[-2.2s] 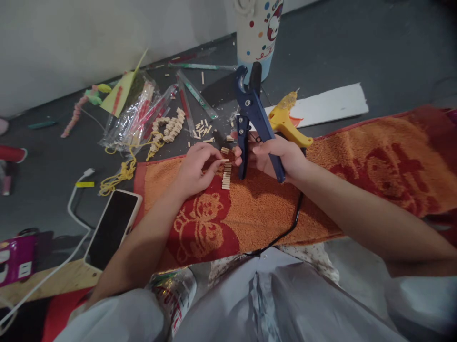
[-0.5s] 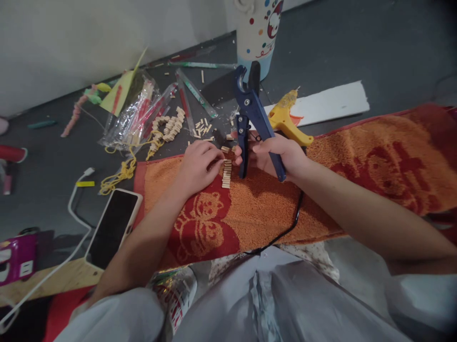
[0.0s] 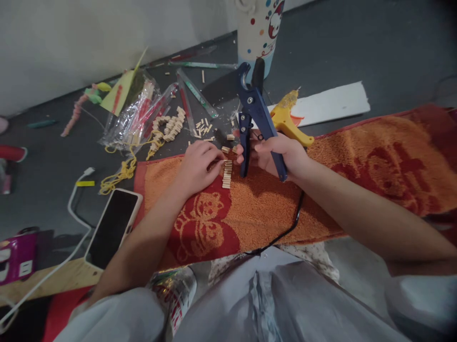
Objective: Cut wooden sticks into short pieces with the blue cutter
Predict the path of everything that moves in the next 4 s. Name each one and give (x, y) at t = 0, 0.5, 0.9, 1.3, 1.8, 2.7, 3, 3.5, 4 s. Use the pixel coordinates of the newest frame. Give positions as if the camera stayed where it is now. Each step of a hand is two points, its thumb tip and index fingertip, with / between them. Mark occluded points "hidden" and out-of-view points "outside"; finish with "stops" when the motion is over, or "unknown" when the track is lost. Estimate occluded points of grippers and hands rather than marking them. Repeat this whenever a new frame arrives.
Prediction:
right hand: (256, 148)/(251, 138) (256, 149)/(246, 136) (256, 149)/(250, 134) (256, 150)/(249, 136) (255, 151)/(244, 138) (255, 152)/(248, 137) (255, 153)/(245, 136) stops

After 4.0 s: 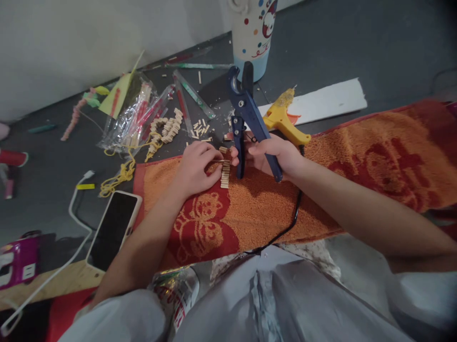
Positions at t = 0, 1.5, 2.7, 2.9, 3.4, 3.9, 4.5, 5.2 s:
blue pipe cutter: (248, 116) (248, 116) (247, 116) (247, 117) (249, 115) (229, 133) (227, 149) (226, 150)
thin wooden stick: (221, 161) (222, 160) (222, 160) (222, 159) (210, 151) (174, 128) (184, 135) (185, 139)
left hand: (221, 166)/(221, 162) (223, 162)/(222, 161) (223, 162)/(222, 161) (223, 161)/(221, 161) (209, 152)/(209, 153) (175, 127)/(179, 132) (186, 137)/(186, 142) (186, 145)/(188, 145)
right hand: (250, 153)/(237, 138) (251, 153)/(242, 139) (250, 152)/(240, 139) (250, 153)/(238, 139) (250, 154)/(228, 137) (247, 171)/(234, 132) (247, 176)/(233, 135) (247, 177)/(234, 138)

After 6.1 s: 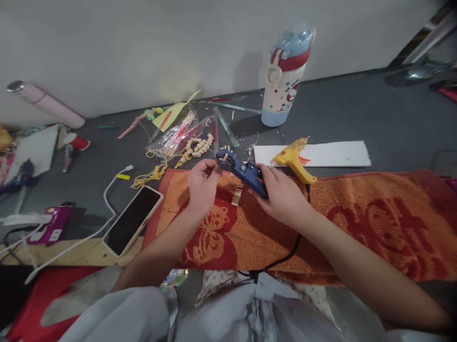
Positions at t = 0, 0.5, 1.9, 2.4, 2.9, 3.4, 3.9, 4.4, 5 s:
blue pipe cutter: (243, 171) (245, 173) (245, 173) (245, 175) (246, 175) (246, 176) (244, 175) (245, 175) (249, 164)
left hand: (224, 163)/(220, 168) (226, 164)/(207, 173) (225, 169)/(226, 180) (223, 174)/(226, 182) (226, 172)/(227, 182) (228, 170)/(229, 180) (223, 174)/(225, 182) (224, 175)/(225, 184) (227, 163)/(222, 156)
right hand: (254, 190)/(254, 166) (254, 192)/(255, 171) (255, 190)/(257, 183) (254, 191)/(255, 178) (257, 191)/(256, 180) (261, 194)/(258, 185) (255, 193)/(255, 179) (256, 193)/(256, 181) (256, 183)/(255, 175)

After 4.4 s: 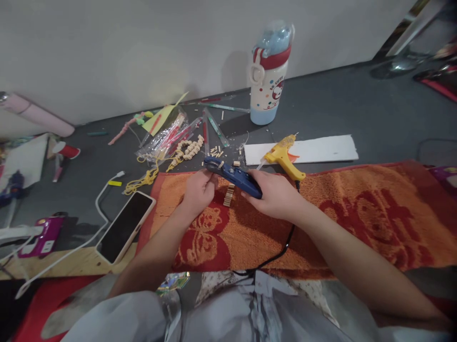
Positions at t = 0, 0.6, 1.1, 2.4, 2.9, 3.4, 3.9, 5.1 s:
blue pipe cutter: (235, 176) (237, 164) (240, 157) (251, 151) (251, 155) (240, 166) stops
thin wooden stick: (214, 171) (213, 163) hidden (235, 173) (206, 153) (219, 163) (211, 164) (214, 167)
left hand: (213, 177)/(215, 186) (214, 165)/(210, 158) (251, 177)/(242, 168) (219, 176)/(236, 176) (200, 158)/(207, 152) (218, 166)/(222, 167) (222, 167)/(223, 171) (220, 167)/(223, 178)
right hand: (245, 193)/(246, 181) (245, 184)/(245, 175) (245, 183)/(240, 176) (253, 177)/(254, 174) (258, 174)/(259, 165) (251, 185)/(252, 175) (248, 193)/(246, 170) (247, 188)/(248, 169)

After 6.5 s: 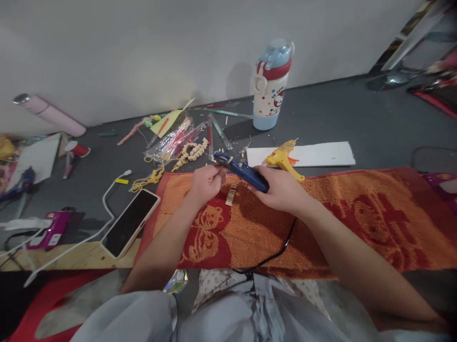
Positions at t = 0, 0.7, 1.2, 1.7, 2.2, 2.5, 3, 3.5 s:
left hand: (223, 171)/(222, 184) (224, 169)/(223, 182) (229, 168)/(227, 167) (227, 169)/(225, 170) (223, 170)/(224, 176) (219, 172)/(221, 181) (220, 173)/(222, 181) (223, 171)/(227, 178)
right hand: (251, 187)/(251, 178) (251, 187)/(252, 178) (250, 191)/(249, 172) (253, 195)/(247, 171) (250, 189)/(251, 166) (250, 191)/(248, 165) stops

